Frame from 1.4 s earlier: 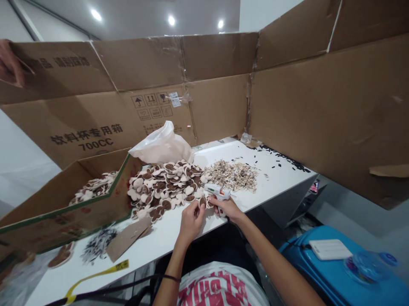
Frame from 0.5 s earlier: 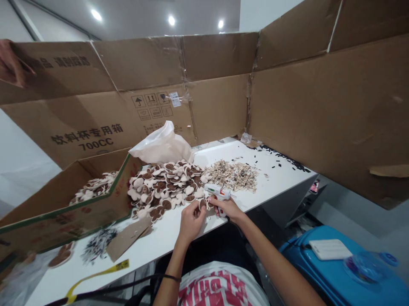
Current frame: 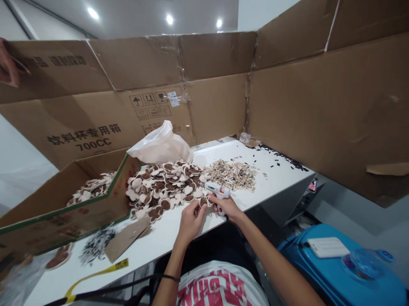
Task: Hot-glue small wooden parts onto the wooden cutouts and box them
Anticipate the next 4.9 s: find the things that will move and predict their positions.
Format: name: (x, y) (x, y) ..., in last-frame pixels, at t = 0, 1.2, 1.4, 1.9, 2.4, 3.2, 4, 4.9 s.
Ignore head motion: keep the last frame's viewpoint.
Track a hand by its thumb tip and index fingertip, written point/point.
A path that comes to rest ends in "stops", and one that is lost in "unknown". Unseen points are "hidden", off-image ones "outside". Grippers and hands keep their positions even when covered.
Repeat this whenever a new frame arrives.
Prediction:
brown and cream wooden cutout: (203, 202) (203, 205) (203, 204) (204, 206) (204, 206) (157, 212) (67, 191) hidden
left hand: (205, 205)/(201, 214) (203, 206)/(200, 214) (205, 206)/(203, 214) (208, 210)/(204, 216) (210, 210)/(205, 216) (166, 210)/(166, 211) (80, 198)/(65, 204) (193, 197)/(186, 201)

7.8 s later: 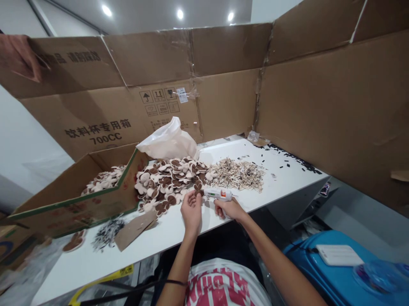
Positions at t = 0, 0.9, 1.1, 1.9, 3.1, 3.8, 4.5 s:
white hot glue gun: (221, 195) (222, 193) (234, 186) (241, 185) stops
brown and cream wooden cutout: (198, 188) (198, 191) (204, 194) (219, 200) stops
brown and cream wooden cutout: (192, 200) (191, 201) (196, 200) (212, 190) (195, 193) (196, 198) (198, 203)
left hand: (200, 194)/(197, 192) (198, 194)/(194, 192) (204, 196)/(201, 195) (217, 190)/(218, 188) (203, 194)/(200, 190) (220, 177)/(221, 176) (213, 171)/(213, 172)
right hand: (215, 202)/(216, 214) (214, 198)/(216, 208) (224, 187)/(222, 195) (231, 184)/(230, 189) stops

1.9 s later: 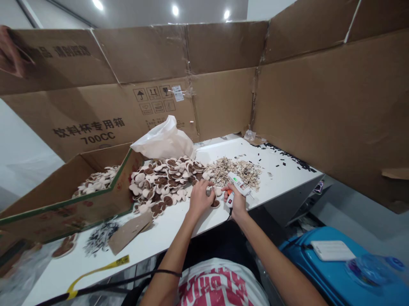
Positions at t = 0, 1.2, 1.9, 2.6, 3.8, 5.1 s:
white hot glue gun: (238, 184) (239, 185) (239, 185) (237, 184) (234, 184) (230, 185)
brown and cream wooden cutout: (208, 190) (191, 193) (193, 199) (195, 205) stops
small pale wooden strip: hidden hidden (215, 175) (208, 171) (219, 186) (218, 188)
left hand: (214, 190)/(215, 188) (200, 194)/(197, 191) (216, 177)/(218, 176) (210, 171)/(209, 171) (221, 189)/(220, 186) (218, 191)/(220, 194)
right hand: (228, 183)/(227, 188) (229, 183)/(228, 188) (230, 184)/(226, 189) (228, 183)/(225, 189) (222, 186)/(222, 188) (220, 187)/(219, 191)

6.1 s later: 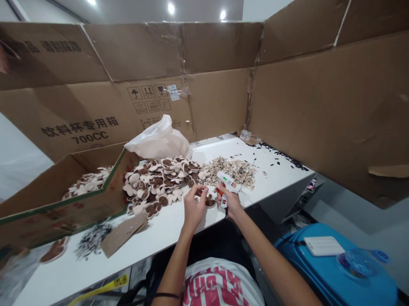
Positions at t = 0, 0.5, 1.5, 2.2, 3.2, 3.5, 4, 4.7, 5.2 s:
small pale wooden strip: (206, 187) (212, 188) (91, 232) (211, 196) (206, 192) (210, 193) (206, 190) (208, 197) (209, 197)
left hand: (207, 189)/(207, 190) (210, 190)/(211, 191) (91, 231)/(93, 229) (212, 200)/(211, 197) (206, 192)/(206, 194) (208, 192)/(208, 194) (205, 192)/(205, 192) (207, 196)/(207, 198) (207, 197)/(208, 199)

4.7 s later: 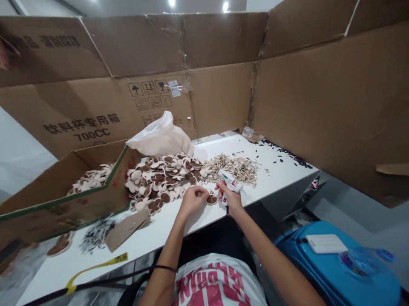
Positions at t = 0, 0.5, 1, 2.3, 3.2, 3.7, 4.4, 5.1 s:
left hand: (208, 193)/(208, 195) (208, 194)/(209, 196) (208, 195)/(210, 197) (213, 201)/(212, 197) stops

